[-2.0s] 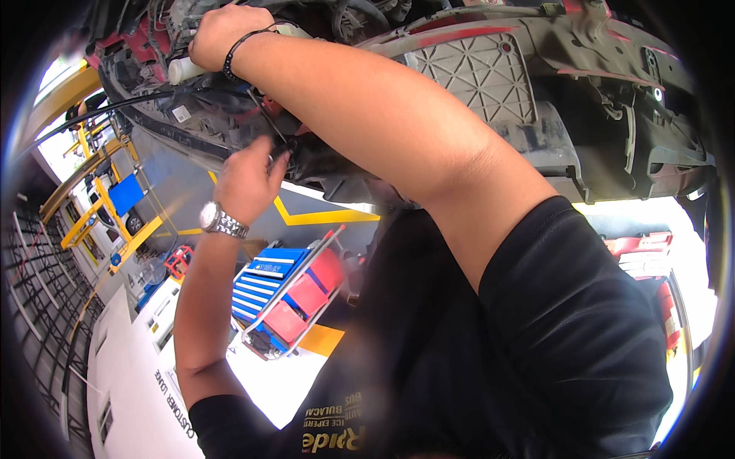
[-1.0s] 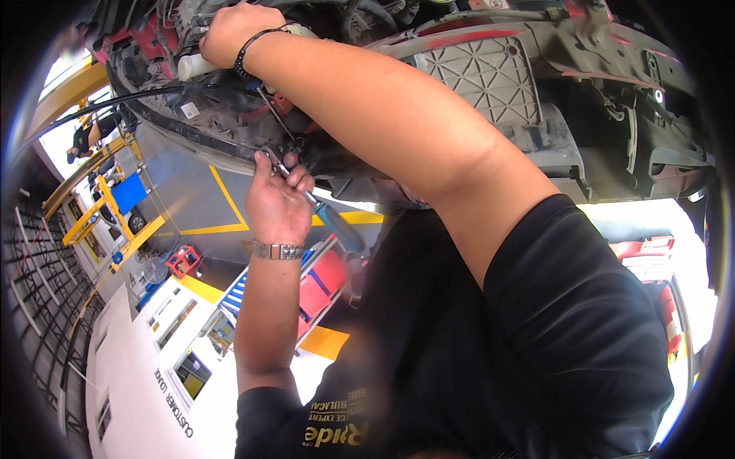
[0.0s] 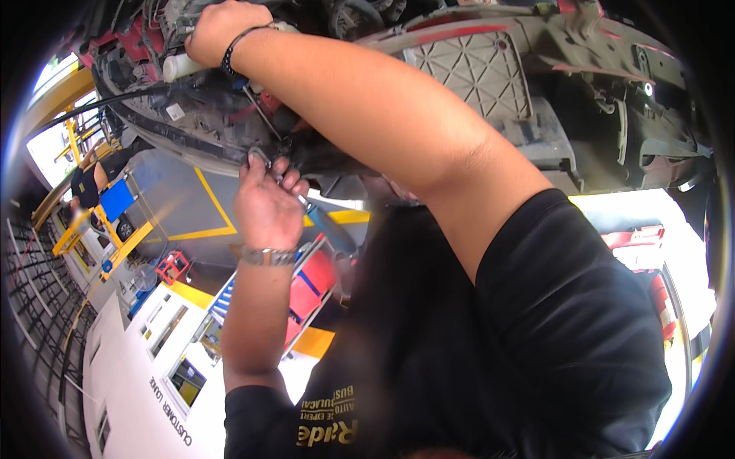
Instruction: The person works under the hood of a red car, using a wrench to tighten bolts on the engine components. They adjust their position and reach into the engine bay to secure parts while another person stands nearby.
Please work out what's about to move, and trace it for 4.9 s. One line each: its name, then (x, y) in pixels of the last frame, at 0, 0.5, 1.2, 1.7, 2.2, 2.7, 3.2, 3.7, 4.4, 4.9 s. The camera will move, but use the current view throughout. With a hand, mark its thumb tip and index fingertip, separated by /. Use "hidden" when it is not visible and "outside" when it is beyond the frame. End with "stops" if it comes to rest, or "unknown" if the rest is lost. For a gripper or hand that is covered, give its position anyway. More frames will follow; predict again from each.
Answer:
ratchet wrench with blue handle: (303, 201) (281, 213) (262, 196) (264, 198) (261, 191) (264, 195) (276, 210) (252, 182) hidden hidden
left hand: (252, 156)/(259, 153) (247, 156)/(257, 141) (252, 151)/(265, 142) (253, 154)/(266, 138) (258, 149)/(270, 142) (256, 146)/(269, 140) (249, 155)/(258, 146) (246, 161)/(252, 137) unknown
right hand: (197, 46)/(208, 34) (205, 31)/(214, 31) (208, 26)/(217, 27) (208, 26)/(216, 27) (207, 26)/(216, 27) (210, 25)/(219, 26) (206, 26)/(217, 27) (204, 37)/(228, 31) (207, 45)/(228, 46) (209, 46)/(229, 43)

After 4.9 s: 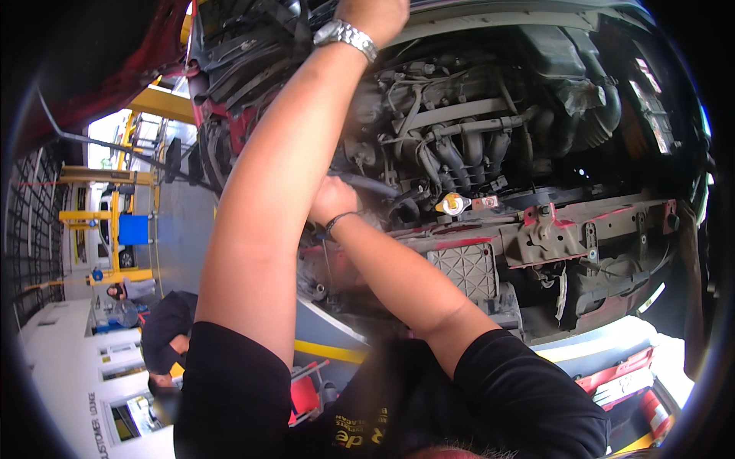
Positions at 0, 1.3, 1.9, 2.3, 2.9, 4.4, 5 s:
left hand: outside (324, 285)/(317, 274) (318, 288)/(318, 276) (323, 281)/(315, 283) (325, 285)/(315, 287) (313, 288)/(309, 285) (315, 287)/(312, 287)
right hand: (303, 189)/(315, 192) (306, 173)/(316, 171) (306, 176)/(308, 175) (307, 174)/(305, 173) (301, 187)/(297, 178) (297, 186)/(295, 180) (296, 179)/(294, 180)

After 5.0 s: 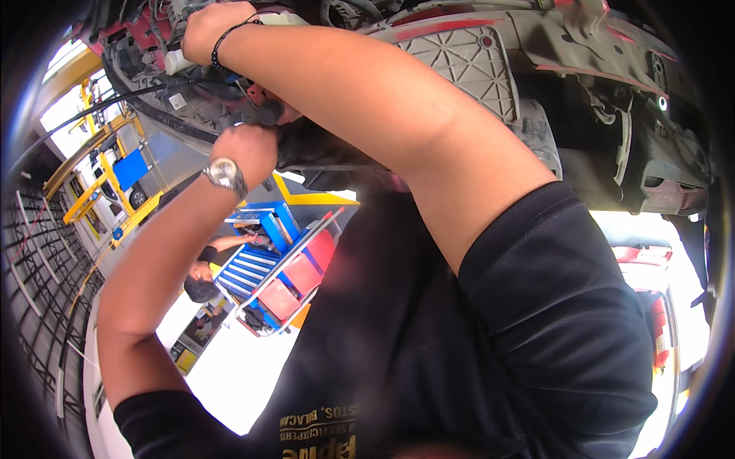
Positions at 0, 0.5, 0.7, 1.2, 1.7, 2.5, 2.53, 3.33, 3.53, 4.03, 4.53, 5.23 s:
long screwdriver with black and blue handle: (237, 81) (242, 82) (243, 82) (244, 77) (243, 77) (240, 82) (240, 82) (239, 84) (196, 90) (376, 127) (429, 220) (408, 202)
metal pliers: hidden hidden (252, 181) (251, 187) (254, 188) (258, 190) (259, 190) (242, 188) (231, 181) (84, 52) hidden hidden
left hand: (264, 141)/(263, 142) (265, 144)/(259, 145) (270, 130)/(265, 147) (272, 129)/(259, 142) (265, 138)/(250, 136) (274, 144)/(281, 142) (275, 143)/(282, 141) (249, 189)/(239, 166) (234, 184)/(218, 168) (86, 50)/(80, 46) unknown
right hand: (192, 34)/(197, 35) (196, 30)/(202, 32) (199, 31)/(206, 33) (196, 31)/(209, 29) (194, 30)/(206, 30) (197, 44)/(205, 36) (196, 46)/(204, 36) (170, 59)/(191, 43) (119, 56)/(144, 39) (525, 115)/(502, 103) (499, 286)/(483, 274) (489, 275)/(478, 261)

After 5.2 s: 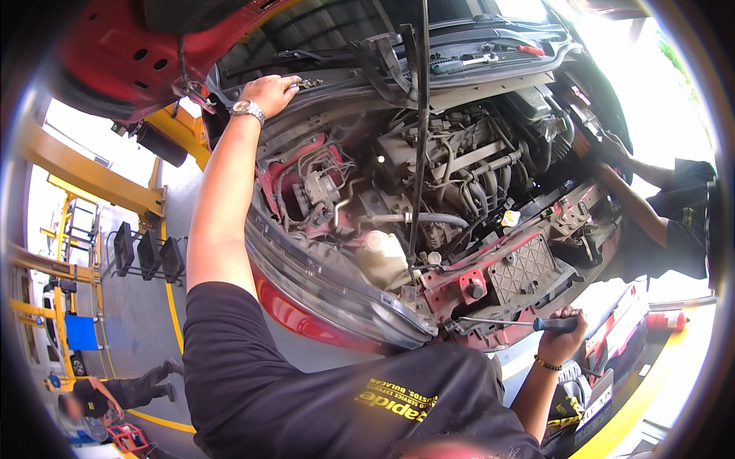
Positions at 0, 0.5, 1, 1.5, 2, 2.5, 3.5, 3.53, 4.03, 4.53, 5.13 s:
long screwdriver with black and blue handle: (533, 325) (533, 328) (532, 317) (532, 318) (527, 312) (303, 92) hidden hidden hidden hidden hidden
metal pliers: (301, 85) (301, 83) (280, 77) (279, 77) (276, 87) stops
left hand: (295, 88)/(295, 79) (293, 86)/(291, 76) (276, 82)/(285, 66) (272, 78)/(278, 72) (390, 247)/(403, 230) (276, 134)/(269, 109) (284, 86)/(274, 64) (285, 83)/(273, 62) (478, 389)/(507, 374) (472, 346)/(495, 318) (430, 344)/(428, 339)
right hand: (583, 312)/(576, 315) (584, 316)/(576, 317) (578, 314)/(570, 315) (578, 314)/(569, 316) (587, 308)/(572, 307) (496, 322)/(493, 276) (537, 322)/(534, 320) (538, 322)/(535, 319) unknown

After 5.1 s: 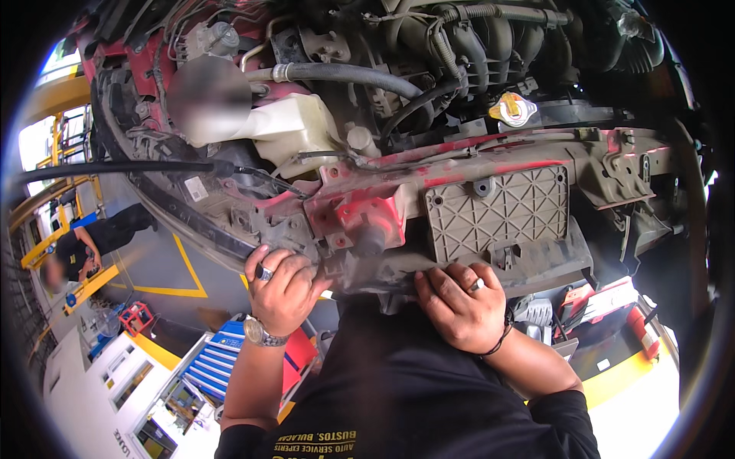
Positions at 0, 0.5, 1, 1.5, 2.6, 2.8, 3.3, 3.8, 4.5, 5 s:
long screwdriver with black and blue handle: hidden hidden hidden hidden hidden hidden hidden (479, 331) (357, 288) (267, 286)
left hand: (321, 276)/(311, 274) (318, 278)/(303, 281) (318, 276)/(316, 266) (314, 271)/(318, 265) (346, 277)/(330, 259) (346, 278)/(333, 261) (344, 278)/(333, 263) (335, 293)/(317, 281) (326, 281)/(314, 278) (310, 262)/(294, 211)

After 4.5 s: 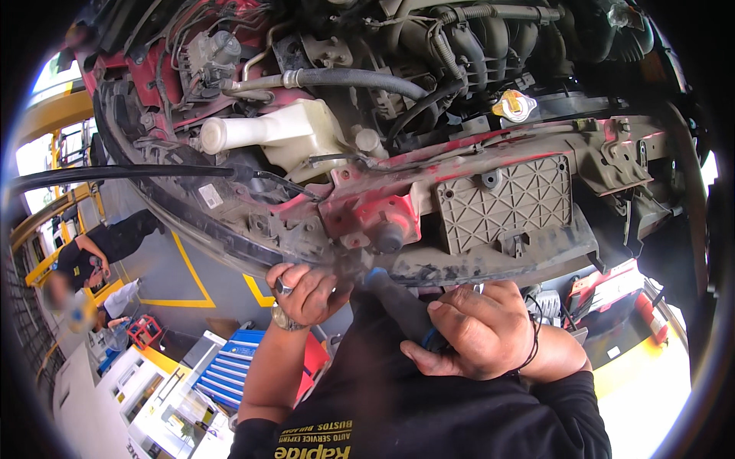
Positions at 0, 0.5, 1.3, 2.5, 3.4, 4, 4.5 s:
long screwdriver with black and blue handle: (379, 282) (297, 282) hidden (89, 347) (346, 320) (333, 311) (236, 223)
left hand: (342, 281)/(330, 278) (327, 263)/(310, 212) (317, 252)/(293, 189) (100, 415)/(54, 338) (355, 308)/(339, 310) (345, 301)/(334, 299) (214, 211)/(204, 204)
right hand: (408, 340)/(439, 312) (320, 299)/(323, 257) (322, 323)/(319, 284) (463, 282)/(476, 264) (487, 303)/(484, 281) unknown

